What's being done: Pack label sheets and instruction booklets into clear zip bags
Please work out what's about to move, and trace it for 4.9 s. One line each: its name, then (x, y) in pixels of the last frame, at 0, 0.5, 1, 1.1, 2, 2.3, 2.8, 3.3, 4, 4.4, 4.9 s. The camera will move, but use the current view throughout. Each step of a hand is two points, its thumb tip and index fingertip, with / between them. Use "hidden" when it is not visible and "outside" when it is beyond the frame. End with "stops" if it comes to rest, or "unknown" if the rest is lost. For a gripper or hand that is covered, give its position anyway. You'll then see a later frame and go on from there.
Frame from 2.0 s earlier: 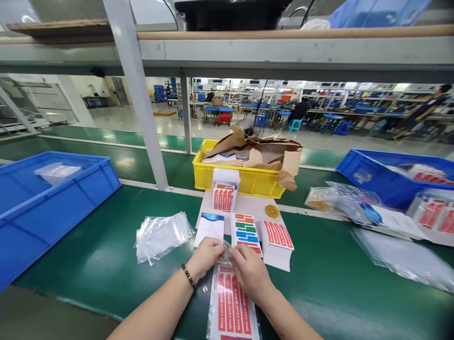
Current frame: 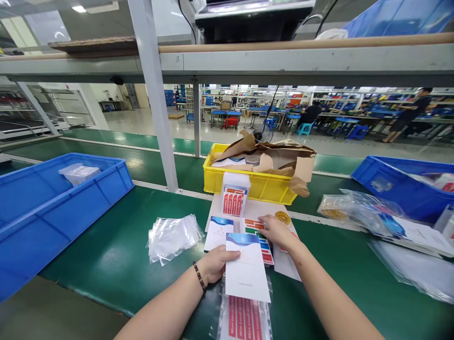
clear zip bag: (248, 312) (248, 312) (248, 312) (248, 312) (248, 312) (248, 312) (248, 312) (248, 312) (248, 312) (262, 297) (257, 305)
white and blue booklet: (245, 266) (247, 281) (247, 282) (246, 280) (245, 280) (246, 277) hidden hidden hidden hidden hidden
multicolored label sheet: (258, 239) (256, 236) (258, 222) (267, 217) (251, 272) (248, 271) (239, 273) (248, 276) hidden hidden hidden
red label sheet: (290, 243) (290, 243) (290, 243) (290, 243) (290, 243) (289, 241) (242, 258) (246, 268) (249, 278) (261, 246) (263, 261)
left hand: (241, 255)/(248, 252) (245, 266)/(253, 266) (245, 264)/(253, 266) (244, 263)/(252, 264) (244, 257)/(252, 257) (242, 255)/(250, 256) (241, 248)/(247, 247) (247, 257)/(251, 256) (253, 270)/(257, 270) (251, 275)/(256, 281) (251, 275)/(251, 278)
right hand: (260, 229)/(258, 219) (261, 231)/(262, 223) (274, 212)/(272, 217) (284, 210)/(278, 214) (293, 252)/(288, 249) (300, 248)/(289, 243) (249, 284)/(237, 277) (268, 259)/(263, 245) (266, 260)/(261, 254) (283, 243)/(281, 237) (276, 249)/(275, 246)

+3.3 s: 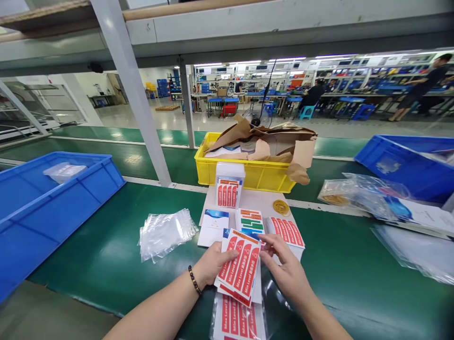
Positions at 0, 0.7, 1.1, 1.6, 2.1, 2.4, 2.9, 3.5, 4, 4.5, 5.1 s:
clear zip bag: (247, 310) (247, 310) (242, 308) (242, 310) (240, 302) (237, 300) (240, 299) (235, 304) stops
red label sheet: (240, 263) (242, 273) (256, 239) (258, 254) (246, 265) (237, 301) (241, 299) (233, 310) stops
left hand: (239, 252)/(245, 250) (245, 266)/(251, 265) (244, 271)/(249, 277) (244, 270)/(245, 273) (243, 259)/(242, 262) (239, 253)/(240, 249) (239, 254)/(235, 256) (228, 239)/(231, 236) (222, 231)/(227, 234) (192, 218)/(197, 222) (191, 240)/(190, 247)
right hand: (262, 252)/(257, 238) (259, 254)/(255, 248) (278, 235)/(278, 228) (271, 242)/(271, 238) (259, 250)/(254, 238) (251, 268)/(246, 270) (249, 255)/(254, 262) (243, 259)/(240, 244) outside/(211, 284) outside/(212, 287) (238, 259)/(228, 250)

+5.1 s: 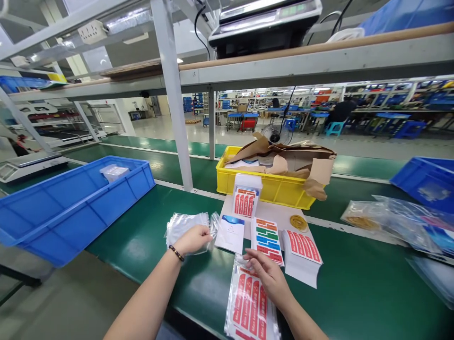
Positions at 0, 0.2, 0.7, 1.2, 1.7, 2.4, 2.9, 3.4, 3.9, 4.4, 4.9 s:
clear zip bag: (195, 231) (231, 276) (236, 280) (241, 278) (238, 300) (240, 302) (265, 303) stops
white and blue booklet: (231, 233) (231, 233) (231, 233) (231, 233) (231, 233) (228, 231) (251, 256) (254, 275) (254, 279) (254, 277) (251, 276)
multicolored label sheet: (267, 240) (267, 240) (267, 240) (267, 240) (267, 240) (267, 240) (267, 240) (266, 235) (267, 236) (266, 236) (252, 269)
left hand: (210, 238)/(209, 244) (242, 264)/(237, 266) (254, 256)/(251, 262) (247, 259)/(244, 266) (249, 267)/(245, 267) (252, 298)/(251, 298) (244, 248)/(251, 248) (249, 261)/(259, 261) (250, 264)/(260, 265) (250, 263)/(258, 263) (249, 248)/(261, 255)
right hand: (252, 259)/(244, 251) (250, 260)/(246, 247) (253, 261)/(249, 262) (255, 258)/(253, 253) (260, 268)/(265, 281) (227, 245)/(226, 242) (264, 243)/(259, 247) (272, 232)/(274, 228) (271, 232)/(271, 224) (272, 222)/(275, 226) (267, 242)/(266, 246)

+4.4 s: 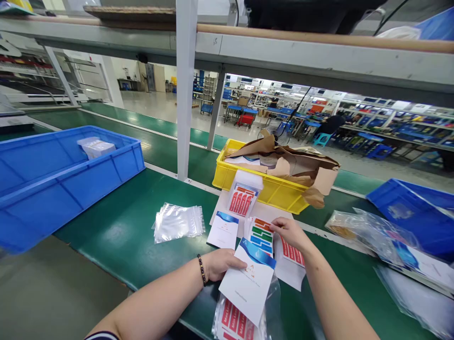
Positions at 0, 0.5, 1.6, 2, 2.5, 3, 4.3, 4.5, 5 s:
clear zip bag: (262, 314) (262, 314) (262, 314) (262, 314) (262, 314) (248, 308) (242, 298) (241, 298) (240, 303)
multicolored label sheet: (261, 238) (247, 272) (245, 267) (237, 268) (247, 253) hidden hidden hidden hidden
red label sheet: (292, 251) (292, 251) (291, 247) (248, 254) (246, 260) (273, 241) (241, 299) (240, 300) (240, 305)
left hand: (248, 268)/(254, 267) (248, 251)/(257, 258) (246, 255)/(250, 255) (239, 235)/(252, 246) (248, 253)/(252, 251) (248, 273)/(252, 278) (250, 257)/(247, 252) (247, 254)/(244, 256) (248, 261)/(248, 264)
right hand: (269, 225)/(272, 229) (266, 247)/(263, 249) (297, 252)/(293, 250) (246, 275)/(237, 265) (268, 257)/(276, 240) (289, 243)/(288, 239) (257, 263)/(252, 252) (256, 262)/(254, 257) (252, 260)/(251, 269)

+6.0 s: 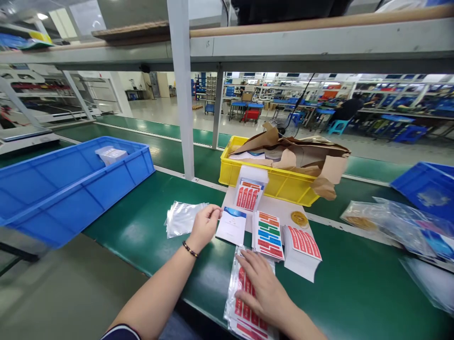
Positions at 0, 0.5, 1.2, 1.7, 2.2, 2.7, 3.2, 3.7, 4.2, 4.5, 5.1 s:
clear zip bag: (184, 218) (191, 221) (241, 270) (242, 273) (239, 274) (241, 279) (227, 283) (260, 284) stops
white and blue booklet: (231, 225) (231, 225) (231, 225) (231, 225) (231, 225) (231, 225) (229, 223) (247, 235) (257, 266) stops
left hand: (217, 210)/(222, 212) (203, 225)/(203, 232) (254, 241)/(254, 250) (251, 250)/(251, 258) (246, 239)/(244, 247) (249, 254)/(247, 256) (253, 295)/(254, 296) (245, 229)/(256, 242) (255, 261)/(263, 258) stops
right hand: (239, 292)/(236, 257) (250, 257)/(244, 261) (255, 252)/(250, 239) (255, 249)/(259, 262) (250, 253)/(249, 244) (269, 254)/(276, 266) (230, 240)/(224, 227) (260, 246)/(251, 246) (274, 227)/(275, 221) (274, 228)/(278, 222) (274, 228)/(280, 222)

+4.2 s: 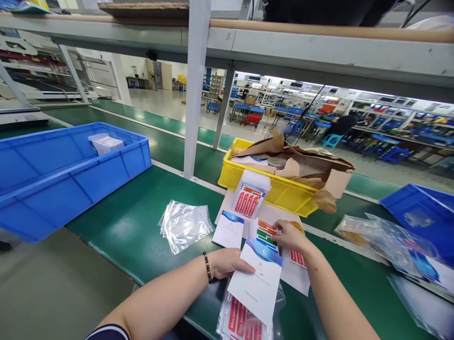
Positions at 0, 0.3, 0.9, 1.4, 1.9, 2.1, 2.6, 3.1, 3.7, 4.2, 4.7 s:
white and blue booklet: (256, 279) (257, 280) (254, 279) (253, 277) (251, 276) (250, 277) (247, 279) (252, 282) (255, 298) hidden hidden
multicolored label sheet: (266, 236) (266, 236) (266, 238) (280, 245) (254, 271) (253, 271) (249, 264) (249, 266) hidden hidden hidden
red label sheet: (298, 257) (298, 257) (298, 257) (298, 257) (300, 255) (301, 254) (267, 248) (253, 256) (257, 270) (255, 276) (268, 259)
left hand: (256, 274)/(263, 270) (256, 275)/(263, 269) (256, 272)/(262, 269) (252, 245)/(263, 258) (253, 256)/(257, 262) (254, 256)/(258, 262) (244, 234)/(257, 246) (253, 248)/(256, 250) (256, 250)/(262, 259) (259, 259)/(263, 258) (258, 267)/(257, 263)
right hand: (272, 237)/(273, 230) (272, 238)/(277, 231) (272, 237)/(278, 231) (297, 232)/(301, 240) (300, 266)/(299, 254) (300, 262)/(297, 257) (275, 270)/(268, 258) (275, 260)/(271, 254) (271, 258)/(275, 270) (268, 260)/(273, 272) (284, 254)/(281, 252)

